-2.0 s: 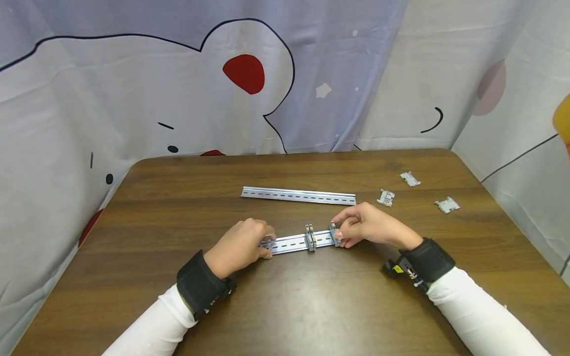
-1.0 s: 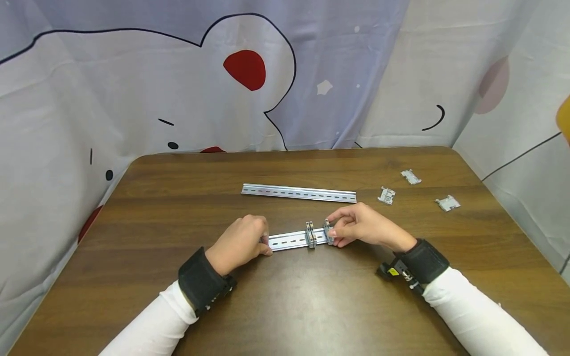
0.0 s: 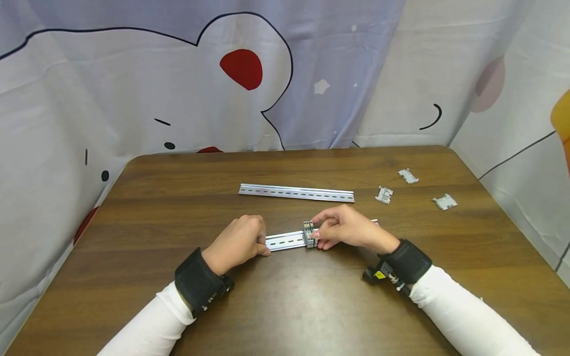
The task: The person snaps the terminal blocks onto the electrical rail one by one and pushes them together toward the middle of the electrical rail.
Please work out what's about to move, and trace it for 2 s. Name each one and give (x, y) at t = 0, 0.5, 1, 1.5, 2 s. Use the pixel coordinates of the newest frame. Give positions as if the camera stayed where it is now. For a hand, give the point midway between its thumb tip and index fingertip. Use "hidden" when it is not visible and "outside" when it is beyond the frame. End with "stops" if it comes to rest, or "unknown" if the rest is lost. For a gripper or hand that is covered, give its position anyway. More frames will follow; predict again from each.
slotted silver metal rail: (317, 236) (316, 232) (313, 222) (310, 215) (310, 215)
gray terminal block: (313, 234) (308, 230) (303, 216) stops
pair of gray terminal blocks: (307, 234) (303, 231) (299, 215) stops
left hand: (263, 250) (263, 244) (262, 233) (258, 198) (253, 194)
right hand: (309, 229) (307, 228) (328, 206) (339, 193) (343, 197)

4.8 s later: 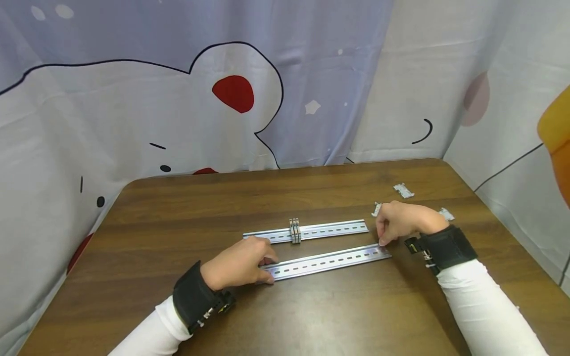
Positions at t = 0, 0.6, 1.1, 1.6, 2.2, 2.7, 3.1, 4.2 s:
gray terminal block: (377, 209) (380, 211) (371, 211) (374, 212) (379, 221) (385, 232) (387, 241) (388, 247)
right hand: (378, 240) (386, 215) (370, 216) (362, 212) (370, 219) (375, 224) (377, 233) (379, 238)

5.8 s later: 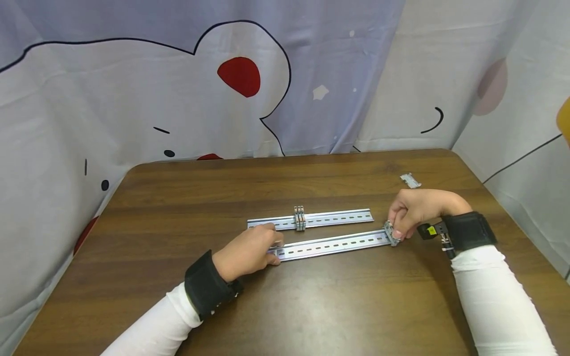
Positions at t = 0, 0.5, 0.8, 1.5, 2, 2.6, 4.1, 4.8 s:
gray terminal block: (391, 233) (386, 234) (381, 234) (370, 237) (355, 239) (337, 242) (320, 245) (318, 245)
right hand: (389, 233) (384, 233) (380, 234) (369, 235) (354, 239) (336, 243) (318, 245) (316, 244)

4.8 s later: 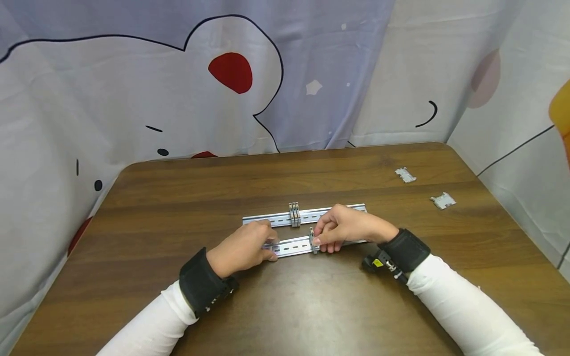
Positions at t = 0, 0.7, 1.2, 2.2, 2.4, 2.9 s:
gray terminal block: (443, 201) (443, 201) (443, 201) (431, 199) (432, 197) (429, 194)
right hand: (311, 240) (356, 198) (432, 182) (421, 191) stops

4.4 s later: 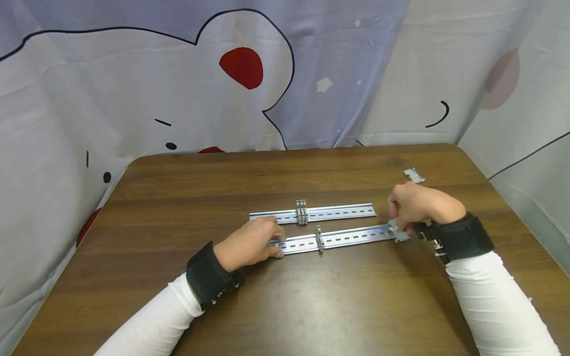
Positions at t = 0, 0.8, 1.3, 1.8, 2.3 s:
right hand: (394, 222) (387, 217) (387, 217) (382, 219) (387, 220)

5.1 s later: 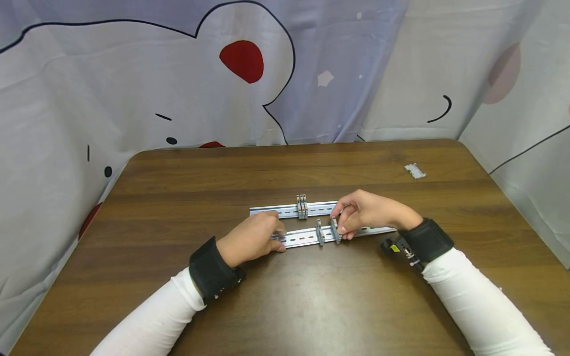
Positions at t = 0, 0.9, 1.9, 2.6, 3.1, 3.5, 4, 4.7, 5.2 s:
gray terminal block: (336, 230) (324, 232) stops
gray terminal block: (415, 171) (415, 171) (415, 171) (415, 171) (415, 171) (415, 171) (415, 171) (412, 166) (405, 178)
right hand: (332, 224) (321, 226) (319, 227) (320, 226) (334, 211) (344, 204) (366, 193) (383, 181) (392, 184)

